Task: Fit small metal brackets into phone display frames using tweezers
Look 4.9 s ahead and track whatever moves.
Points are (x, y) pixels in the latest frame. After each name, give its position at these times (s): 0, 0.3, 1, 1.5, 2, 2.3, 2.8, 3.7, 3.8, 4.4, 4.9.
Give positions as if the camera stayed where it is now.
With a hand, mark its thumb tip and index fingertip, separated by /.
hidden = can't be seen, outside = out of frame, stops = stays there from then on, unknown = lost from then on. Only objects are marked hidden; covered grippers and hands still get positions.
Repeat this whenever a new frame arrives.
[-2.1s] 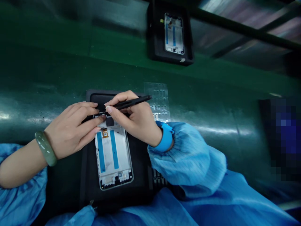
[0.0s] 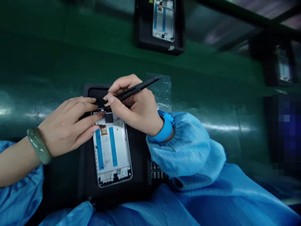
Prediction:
black tweezers: (133, 92) (131, 90) (128, 94) (114, 110) (128, 98) (127, 109) (122, 105) (125, 101) (125, 100) (171, 64) (145, 85)
black foam tray: (115, 144) (115, 144) (115, 144) (115, 144) (115, 144) (115, 144) (115, 144) (115, 144) (115, 144) (115, 144) (121, 135)
phone display frame: (111, 148) (111, 148) (111, 148) (111, 148) (111, 148) (111, 148) (111, 148) (111, 148) (111, 148) (111, 148) (118, 138)
left hand: (94, 127)/(103, 116) (94, 126)/(104, 116) (94, 126)/(103, 115) (95, 126)/(99, 117) (96, 125)/(103, 115) (95, 126)/(102, 116) (96, 126)/(102, 117) (96, 126)/(104, 116) (95, 126)/(104, 116) (95, 125)/(104, 116) (87, 111)/(93, 93)
right hand: (109, 97)/(111, 93) (108, 97)/(110, 93) (108, 99)/(109, 97) (105, 105)/(100, 108) (106, 103)/(110, 101) (105, 109)/(106, 108) (103, 106)/(104, 105) (107, 101)/(109, 101) (107, 102)/(109, 101) (145, 70)/(138, 71) (143, 81)/(140, 77)

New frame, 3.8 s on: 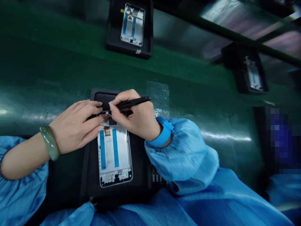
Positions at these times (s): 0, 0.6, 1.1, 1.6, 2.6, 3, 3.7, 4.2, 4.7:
black tweezers: (129, 104) (170, 75) (145, 92) (164, 93) (214, 95) (202, 96) (221, 101) (218, 109) (153, 92)
black foam tray: (117, 147) (117, 147) (122, 138) (142, 87) (162, 37) stops
phone display frame: (114, 149) (114, 149) (119, 140) (142, 83) (164, 31) stops
black foam tray: (130, 26) (130, 26) (130, 26) (130, 26) (134, 110) (119, 142) stops
phone display frame: (133, 24) (133, 24) (133, 24) (133, 24) (137, 108) (123, 139) stops
clear sheet of metal brackets: (159, 107) (159, 107) (159, 107) (159, 107) (159, 107) (159, 107) (178, 136) (162, 104) (162, 104)
small metal bracket: hidden hidden hidden hidden hidden hidden (189, 110) (168, 120) (102, 118)
left hand: (99, 127)/(108, 119) (99, 127)/(108, 119) (93, 113)/(100, 97) (99, 65)/(94, 40) (113, 151)/(112, 147) (169, 179)/(171, 152) (164, 163)/(166, 145) (159, 191)/(167, 171) (108, 119)/(112, 122)
right hand: (113, 105)/(114, 105) (147, 79)/(141, 79) (144, 88)/(141, 85) unknown

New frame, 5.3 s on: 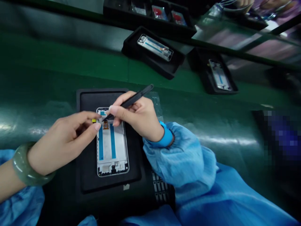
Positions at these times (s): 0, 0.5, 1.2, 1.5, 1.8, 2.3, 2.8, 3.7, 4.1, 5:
black tweezers: (128, 103) (124, 100) (124, 110) (122, 111) (121, 112) (121, 111) (121, 111) (127, 109) (123, 97) (123, 104)
black foam tray: (110, 141) (107, 145) (105, 148) stops
phone display frame: (112, 141) (109, 144) stops
small metal bracket: (100, 120) (98, 114) (100, 120) (99, 120) (99, 120) (100, 119) (100, 119) (99, 117) hidden hidden
left hand: (100, 126)/(100, 122) (94, 131)/(96, 108) (91, 136)/(99, 127) (92, 135)/(98, 127) (92, 135)/(97, 127) (92, 135)/(97, 126) (92, 135)/(98, 126) (93, 134)/(100, 123) (94, 134)/(101, 123) (94, 135)/(101, 121)
right hand: (110, 110)/(115, 108) (106, 103)/(113, 103) (105, 115)/(112, 113) (102, 115)/(111, 112) (102, 115)/(109, 113) (101, 115)/(110, 114) (101, 115)/(109, 114) (105, 110)/(112, 109) (105, 98)/(108, 98) (105, 106)/(107, 102)

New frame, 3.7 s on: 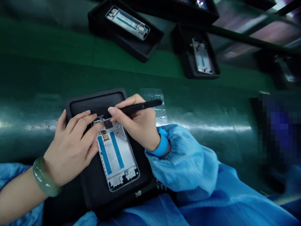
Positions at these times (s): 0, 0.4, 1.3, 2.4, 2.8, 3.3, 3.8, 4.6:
black tweezers: (134, 109) (129, 95) (129, 103) (126, 109) (124, 107) (121, 108) (118, 108) (118, 109)
right hand: (108, 112)/(116, 110) (107, 98)/(111, 96) (108, 107)/(109, 101) (106, 113)/(106, 105) (106, 112)/(105, 105) (104, 111)/(103, 105) (105, 111)/(102, 104) (103, 113)/(100, 106)

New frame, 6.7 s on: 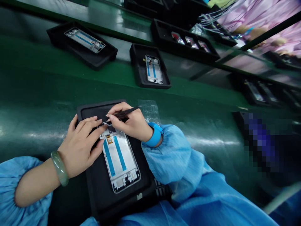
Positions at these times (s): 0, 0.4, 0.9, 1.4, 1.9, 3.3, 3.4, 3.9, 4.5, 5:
black tweezers: (122, 114) (119, 115) (122, 112) (119, 113) (119, 113) (120, 115) (119, 115) (120, 115) (118, 113) (126, 101)
right hand: (111, 117)/(109, 115) (109, 117)/(106, 115) (110, 115)/(110, 113) (107, 116)/(108, 113) (107, 117)/(107, 114) (107, 119)/(107, 117) (107, 120)/(107, 117) (108, 120)/(107, 118) (105, 118)/(106, 116) (113, 103)/(115, 102)

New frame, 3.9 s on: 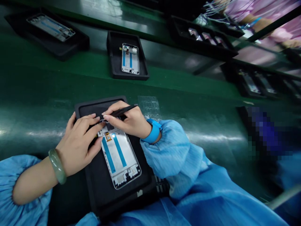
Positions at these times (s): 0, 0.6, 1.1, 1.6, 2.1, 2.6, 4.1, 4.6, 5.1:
black tweezers: (119, 112) (116, 110) (125, 97) (131, 96) (123, 113) (125, 119) (144, 96) (130, 95) (187, 76)
black foam tray: (117, 154) (117, 154) (117, 154) (117, 154) (117, 154) (117, 154) (117, 154) (122, 150) (156, 65)
phone display frame: (119, 153) (119, 153) (119, 153) (118, 176) (119, 182) (119, 182) (112, 155) (115, 146) (153, 60)
left hand: (99, 138)/(105, 126) (98, 137)/(104, 125) (99, 141)/(106, 130) (97, 136)/(94, 129) (100, 136)/(98, 129) (102, 134)/(100, 128) (99, 134)/(94, 121) (86, 124)/(77, 106) (82, 101)/(78, 93)
right hand: (106, 118)/(105, 115) (103, 115)/(104, 113) (111, 99)/(113, 99) (114, 98)/(115, 97) (106, 121)/(108, 117) (107, 125)/(109, 121) (134, 93)/(124, 95) (128, 96)/(129, 93) (178, 79)/(178, 83)

